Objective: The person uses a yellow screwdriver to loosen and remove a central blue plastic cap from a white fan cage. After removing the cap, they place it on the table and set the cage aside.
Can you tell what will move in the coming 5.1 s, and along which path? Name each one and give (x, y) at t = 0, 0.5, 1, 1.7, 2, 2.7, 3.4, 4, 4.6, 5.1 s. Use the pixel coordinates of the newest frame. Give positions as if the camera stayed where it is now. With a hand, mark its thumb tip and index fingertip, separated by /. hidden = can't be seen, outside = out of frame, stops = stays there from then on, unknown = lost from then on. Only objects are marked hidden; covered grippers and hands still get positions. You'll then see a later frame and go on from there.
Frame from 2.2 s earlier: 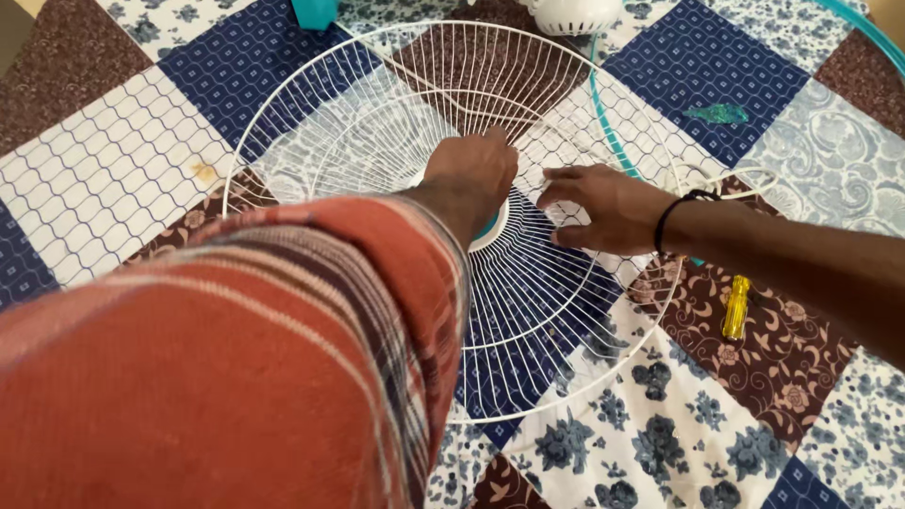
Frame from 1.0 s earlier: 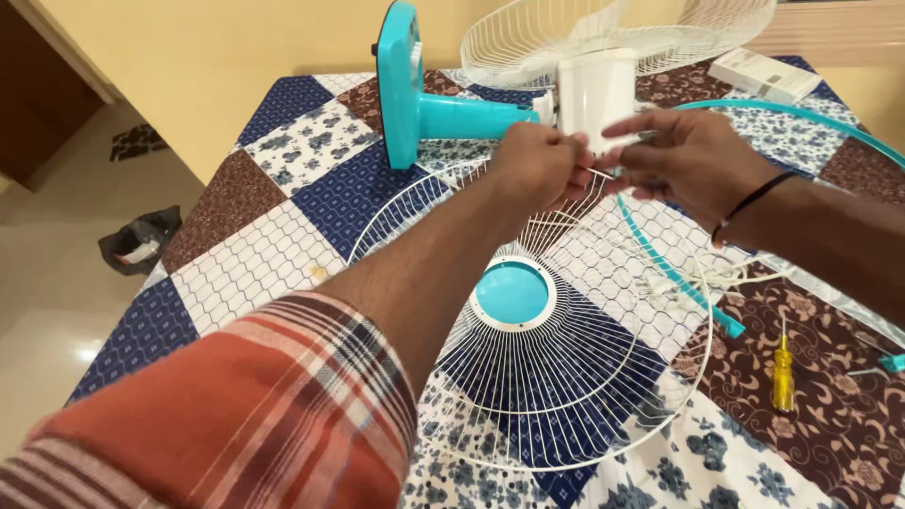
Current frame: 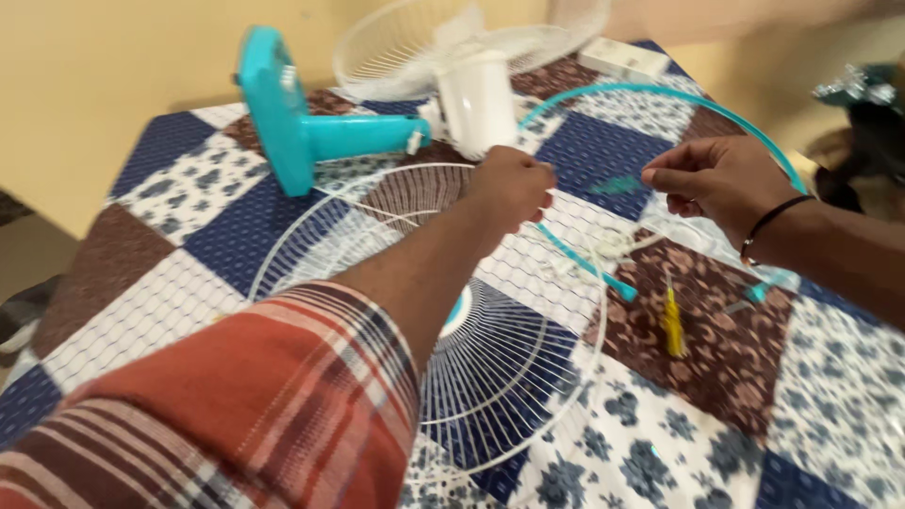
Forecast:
yellow screwdriver: (673, 321) (673, 321) (673, 321) (673, 321) (673, 321) (673, 321) (673, 321) (673, 321) (670, 317) (728, 262)
small metal screw: (641, 175) (727, 282) (721, 302) (732, 310) hidden hidden hidden hidden hidden hidden
left hand: (556, 172)/(557, 186) (531, 245)/(524, 237) (501, 259)/(497, 247) (554, 262)/(547, 241) (569, 259)/(560, 220) (360, 325)/(345, 301) (342, 349)/(328, 313) (540, 278)/(541, 224) (563, 274)/(564, 217) (548, 290)/(545, 259)
right hand: (651, 177)/(649, 180) (742, 284)/(743, 279) (729, 310)/(729, 301) (740, 318)/(741, 309) (722, 293)/(716, 291) (541, 236)/(539, 222) (545, 252)/(541, 236) (685, 338)/(687, 323) (680, 347)/(693, 320) (762, 268)/(752, 274)

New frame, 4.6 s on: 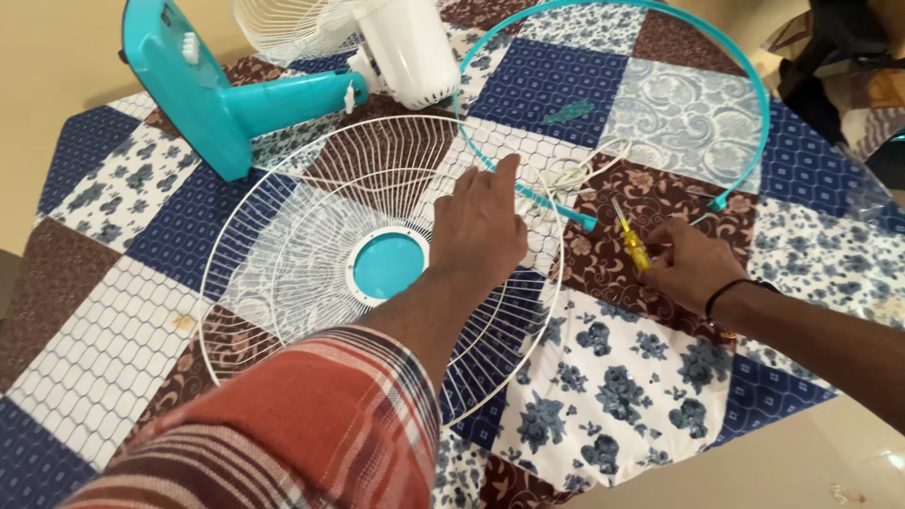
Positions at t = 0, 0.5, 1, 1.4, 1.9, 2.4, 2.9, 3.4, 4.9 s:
yellow screwdriver: (633, 246) (683, 181) (549, 138) (409, 195) (353, 232) (337, 232) (338, 237) (338, 239) (309, 255)
left hand: (514, 224)/(507, 164) (502, 242)/(495, 211) (365, 295)/(360, 267) (286, 364)/(277, 344) (237, 370)/(219, 325) (236, 348)/(207, 306) (238, 344)/(207, 310) (235, 353)/(200, 324) (250, 344)/(239, 305)
right hand: (645, 275)/(656, 245) (715, 181)/(707, 189) (576, 93)/(582, 110) (418, 156)/(437, 165) (372, 202)/(375, 196) (361, 208)/(360, 205) (357, 212)/(361, 212) (357, 216)/(363, 212) (315, 248)/(328, 232)

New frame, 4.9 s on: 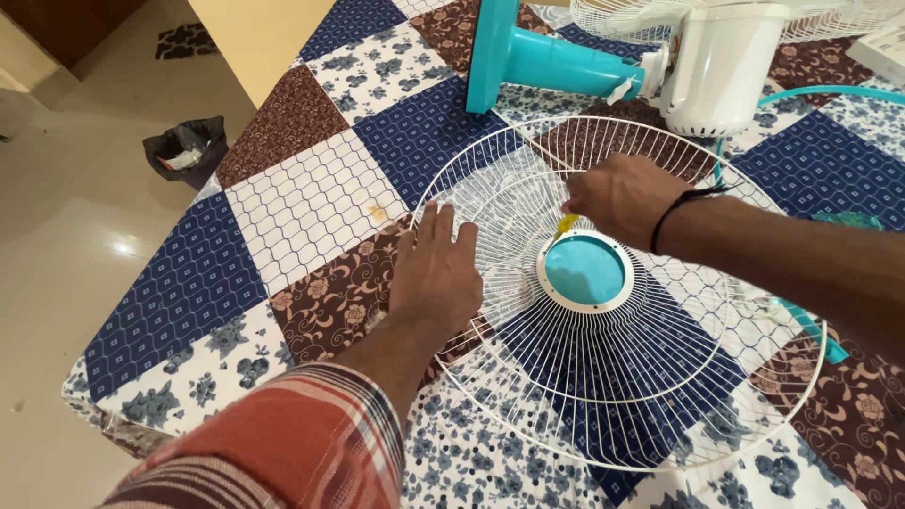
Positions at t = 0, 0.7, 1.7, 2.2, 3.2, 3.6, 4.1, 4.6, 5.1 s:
yellow screwdriver: (567, 223) (578, 223) (584, 232) (594, 217) (596, 233) (586, 232) (579, 226) stops
left hand: (460, 271)/(463, 229) (462, 266)/(464, 229) (482, 263)/(485, 222) (462, 269)/(465, 230) (460, 272)/(459, 232) (462, 275)/(460, 234) (478, 266)/(477, 226) (491, 261)/(489, 223) (485, 267)/(481, 229)
right hand: (563, 218)/(579, 209) (585, 211)/(584, 207) (598, 231)/(592, 221) (614, 199)/(610, 203) (611, 218)/(614, 224) (600, 219)/(600, 215) (583, 218)/(578, 215) (598, 230)/(590, 220) (596, 215)/(602, 214)

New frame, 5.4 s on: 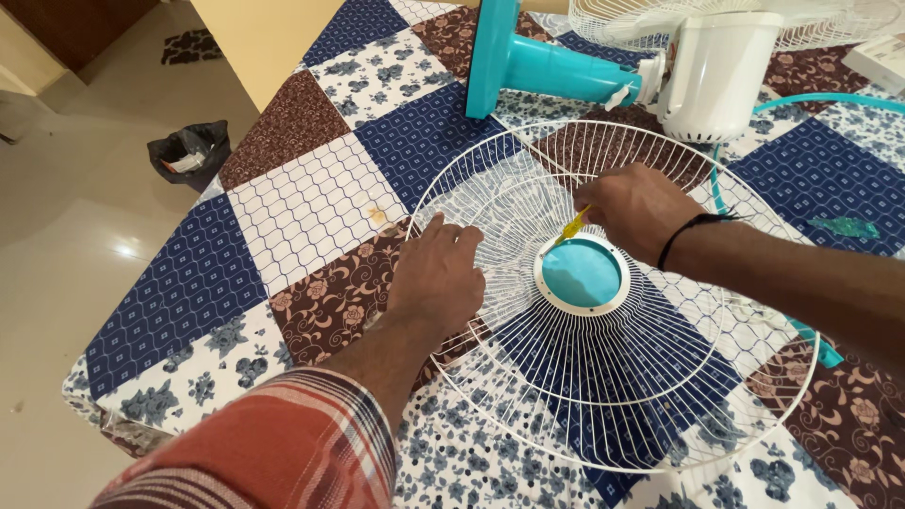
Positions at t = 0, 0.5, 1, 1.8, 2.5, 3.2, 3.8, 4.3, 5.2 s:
yellow screwdriver: (574, 226) (573, 228) (578, 223) (567, 236) (598, 232) (586, 239) (585, 246) (573, 238) (672, 265)
left hand: (474, 272)/(470, 235) (475, 273)/(473, 236) (476, 272)/(472, 238) (466, 276)/(463, 244) (469, 275)/(466, 246) (468, 277)/(463, 240) (464, 279)/(461, 245) (468, 269)/(463, 239) (526, 275)/(524, 239)
right hand: (582, 219)/(580, 210) (580, 220)/(571, 211) (586, 231)/(577, 220) (571, 241)/(567, 233) (604, 202)/(614, 233) (602, 229)/(606, 241) (599, 237)/(606, 247) (590, 245)/(573, 230) (675, 276)/(693, 269)

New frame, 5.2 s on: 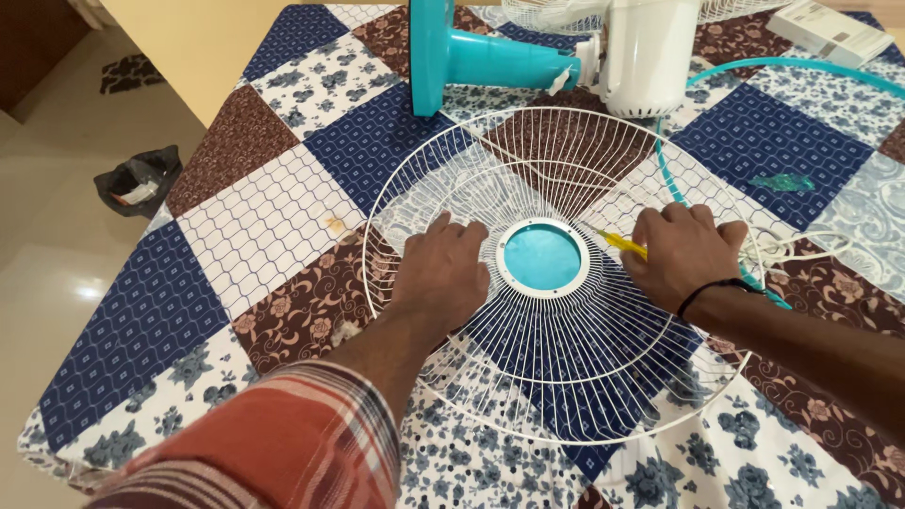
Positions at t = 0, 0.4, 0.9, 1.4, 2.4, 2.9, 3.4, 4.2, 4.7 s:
yellow screwdriver: (624, 245) (619, 265) (639, 276) stops
small metal screw: (503, 245) (503, 245) hidden hidden hidden (508, 234) (493, 245) (545, 222) (682, 218)
left hand: (482, 270)/(477, 235) (495, 264)/(490, 239) (501, 257)/(510, 245) (498, 233)/(494, 238) (500, 243)/(478, 242) (434, 253)/(428, 248) (437, 249)/(429, 248) (500, 244)/(500, 230) (678, 220)/(679, 212)
right hand: (627, 255)/(643, 247) (628, 284)/(644, 266) (611, 240)/(612, 243) (590, 239)/(589, 242) (587, 239)/(583, 242) (515, 229)/(527, 244) (500, 245)/(514, 251) (557, 223)/(554, 226) (681, 219)/(669, 235)

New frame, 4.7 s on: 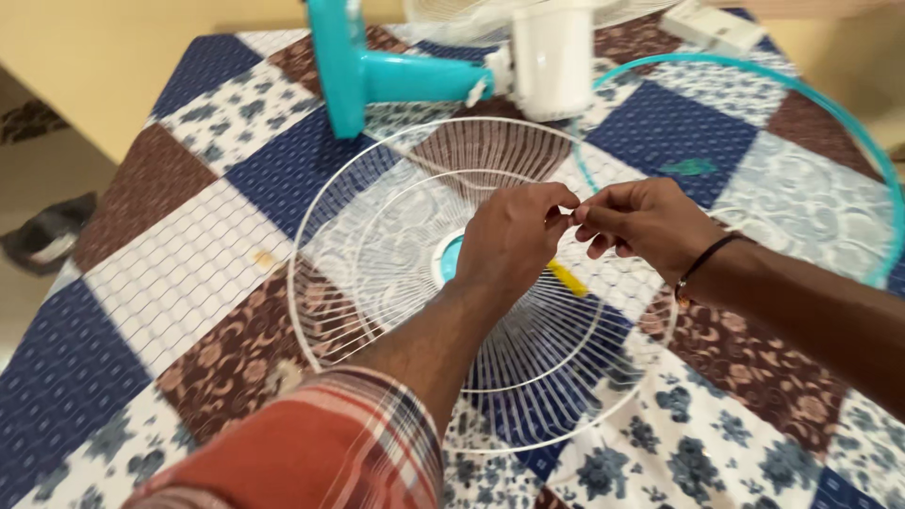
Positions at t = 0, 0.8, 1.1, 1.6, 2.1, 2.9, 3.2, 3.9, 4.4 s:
white wire fan cage: (475, 264) (475, 264) (475, 264) (475, 264) (475, 264) (475, 264) (478, 261) (487, 236) (525, 192)
yellow screwdriver: (566, 277) (566, 277) (566, 277) (566, 277) (566, 277) (566, 277) (566, 277) (573, 250) (618, 221)
small metal screw: (573, 213) (830, 226) (870, 252) (832, 298) (780, 301) hidden hidden hidden hidden
left hand: (575, 214)/(576, 207) (832, 216)/(819, 228) (869, 247)/(854, 270) (725, 222)/(757, 208) (610, 233)/(634, 209) (586, 247)/(601, 222) (487, 249)/(490, 221) (387, 279)/(370, 248) (403, 252)/(347, 216)
right hand: (584, 211)/(577, 227) (847, 234)/(833, 218) (886, 259)/(872, 252) (840, 301)/(840, 296) (787, 303)/(787, 299) (775, 259)/(770, 273) (651, 257)/(665, 279) (665, 266)/(648, 274) (713, 249)/(694, 256)

